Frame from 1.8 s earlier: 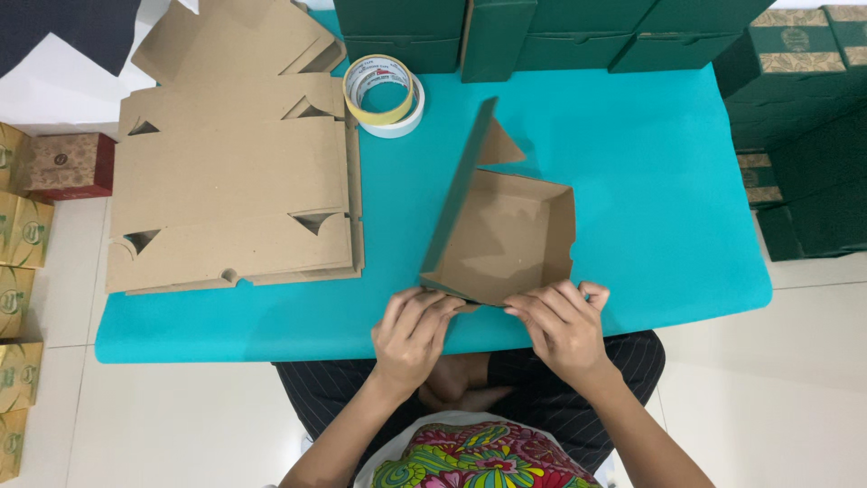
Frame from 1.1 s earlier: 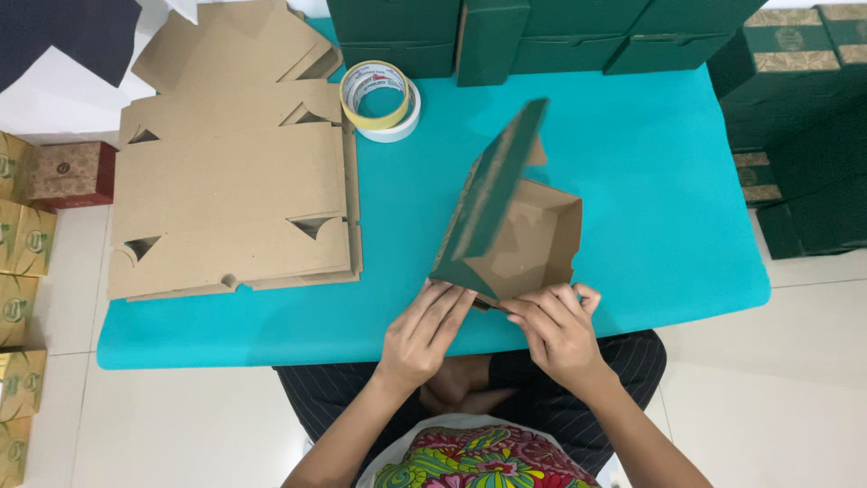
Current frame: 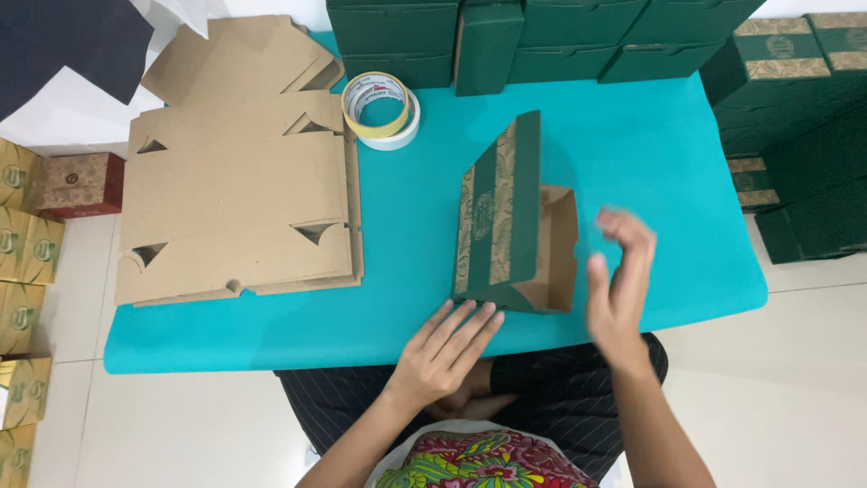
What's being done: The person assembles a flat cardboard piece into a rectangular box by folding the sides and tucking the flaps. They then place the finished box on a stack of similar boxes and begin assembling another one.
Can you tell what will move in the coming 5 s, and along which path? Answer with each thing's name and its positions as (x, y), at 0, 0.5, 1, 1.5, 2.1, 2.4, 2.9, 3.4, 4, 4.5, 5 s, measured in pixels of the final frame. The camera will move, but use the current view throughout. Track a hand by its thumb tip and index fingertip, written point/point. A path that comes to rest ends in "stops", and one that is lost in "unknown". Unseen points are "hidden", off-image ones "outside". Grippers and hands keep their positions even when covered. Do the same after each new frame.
green cardboard box with leaf pattern: (515, 233) (529, 254) (492, 248) (479, 244) (483, 251) stops
left hand: (484, 336)/(499, 316) (505, 379)/(468, 316) (428, 286)/(402, 236) (424, 239)/(400, 190) (404, 281)/(408, 240) (408, 291)/(406, 243) (397, 289)/(402, 245) (405, 300)/(412, 242) (434, 312)/(415, 241) (438, 311)/(421, 246) (419, 304)/(430, 266)
right hand: (599, 260)/(599, 226) (589, 222)/(582, 208) (550, 265)/(562, 244) (557, 231)/(610, 170) (560, 276)/(531, 253) (535, 294)/(528, 246) (537, 307)/(532, 242) (530, 303)/(529, 257) (520, 308)/(523, 261) (527, 303)/(514, 272) (531, 301)/(509, 279)

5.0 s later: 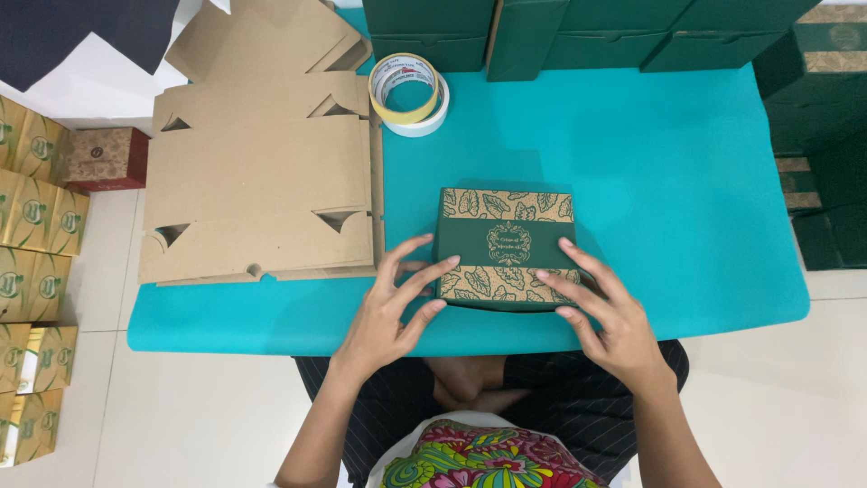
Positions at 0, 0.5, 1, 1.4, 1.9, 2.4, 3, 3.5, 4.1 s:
left hand: (443, 301)/(456, 262) (444, 261)/(448, 206) (467, 311)/(431, 227) (491, 316)/(437, 224) (490, 304)/(417, 225) (423, 254)/(430, 208) (431, 264)/(430, 234) (434, 275)/(435, 246) (461, 299)/(455, 239)
right hand: (559, 304)/(538, 279) (532, 270)/(524, 234) (524, 317)/(544, 237) (501, 309)/(486, 205) (512, 285)/(472, 204) (611, 320)/(640, 156) (595, 266)/(587, 238) (580, 283)/(573, 262) (553, 300)/(546, 264)

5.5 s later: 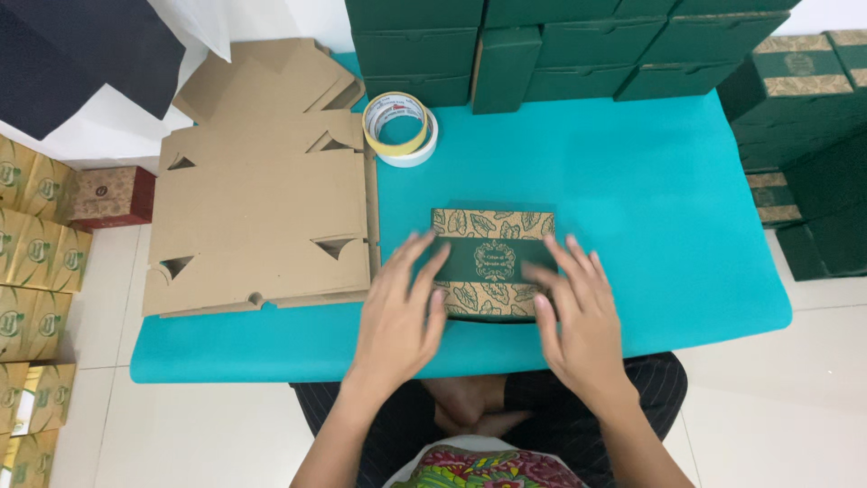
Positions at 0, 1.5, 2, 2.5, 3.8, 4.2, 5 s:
green cardboard box with leaf pattern: (493, 264) (688, 143) (688, 124) (666, 137) stops
left hand: (438, 290)/(452, 246) (613, 210)/(616, 153) (635, 186)/(635, 131) (614, 230)/(632, 201) (260, 313)/(252, 269) stops
right hand: (538, 295)/(523, 268) (729, 175)/(754, 157) (741, 138)/(759, 123) (813, 189)/(826, 185) (321, 308)/(299, 262) (311, 296)/(296, 257) (311, 307)/(292, 257)

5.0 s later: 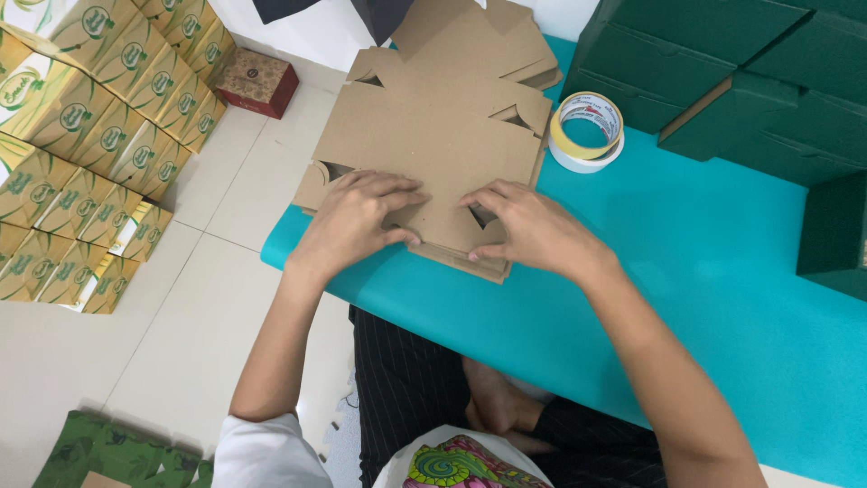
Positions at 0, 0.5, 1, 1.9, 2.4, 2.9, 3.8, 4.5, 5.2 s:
flat die-cut cardboard box blank: (431, 140) (408, 129) (502, 263) (625, 277) (627, 276) (630, 277) (631, 273) (617, 346) (654, 301)
left hand: (420, 245)/(423, 199) (367, 176)/(383, 160) (457, 383)/(463, 350) (560, 369)/(572, 344) (582, 366)/(591, 330) (587, 407)/(604, 382) (552, 379)/(577, 366) (591, 354)/(604, 352) (523, 281)/(535, 282)
right hand: (470, 261)/(466, 207) (477, 240)/(462, 197) (553, 421)/(515, 362) (656, 413)/(661, 396) (644, 386)/(679, 335) (619, 413)/(606, 389) (656, 426)/(651, 412) outside/(625, 479) (695, 311)/(774, 284)

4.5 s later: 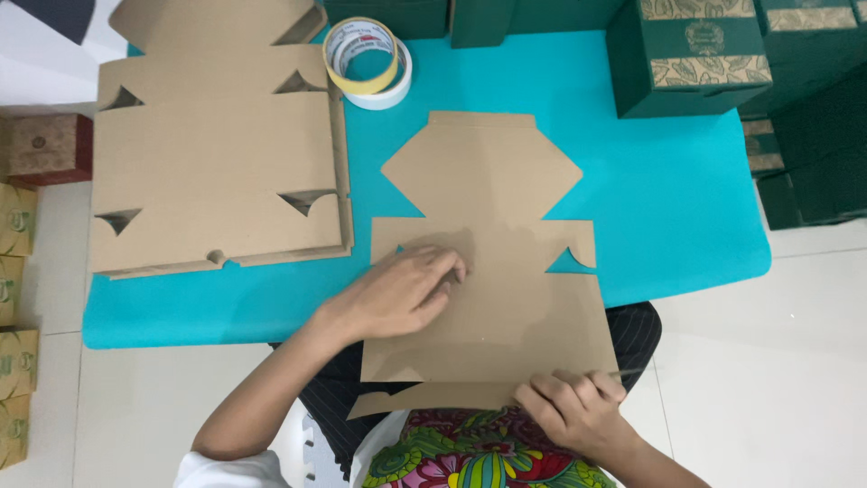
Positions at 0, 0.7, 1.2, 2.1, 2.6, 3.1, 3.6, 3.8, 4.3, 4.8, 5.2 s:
flat die-cut cardboard box blank: (484, 264) (495, 206) (491, 197) (486, 197) (484, 195) (484, 199) (499, 236) (503, 238) (496, 233) (523, 291) (496, 273)
left hand: (441, 288)/(455, 280) (334, 253)/(347, 248) (477, 307)/(480, 264) (468, 302)/(461, 262) (451, 298)/(429, 262) (462, 316)/(442, 268) (492, 242)/(461, 189) (523, 232)/(523, 170) (542, 293)/(555, 245) (446, 343)/(471, 343) (407, 302)/(437, 265)
right hand: (523, 392)/(521, 383) (507, 207)/(551, 152) (497, 197)/(501, 110) (520, 294)/(498, 268) (547, 272)/(527, 257) (481, 194)/(492, 107) (530, 240)/(570, 193) (541, 302)/(572, 244) (591, 296)/(610, 253) (546, 378)/(544, 289) (504, 349)/(497, 283)

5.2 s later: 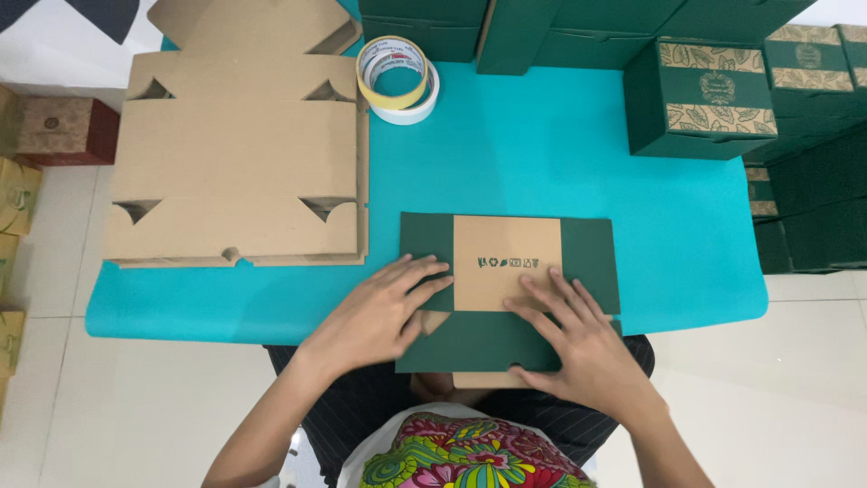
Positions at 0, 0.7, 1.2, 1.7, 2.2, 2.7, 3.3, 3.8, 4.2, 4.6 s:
flat die-cut cardboard box blank: (508, 294) (518, 238) (521, 240) (518, 233) (507, 216) (501, 208) (504, 202) stops
left hand: (418, 316)/(451, 281) (490, 400)/(507, 304) (462, 357)/(474, 279) (439, 320)/(461, 268) (458, 321)/(463, 300) (454, 286)/(410, 260) (486, 302)/(502, 288) (484, 333)/(495, 285) (455, 315)/(464, 283) (490, 293)/(466, 179)
right hand: (510, 369)/(509, 304) (594, 125)/(589, 90) (595, 388)/(560, 276) (640, 309)/(563, 279) (586, 297)/(567, 288) (562, 294)/(597, 280) (546, 284)/(544, 266) (529, 310)/(517, 290) (565, 303)/(558, 290) (525, 294)/(544, 180)

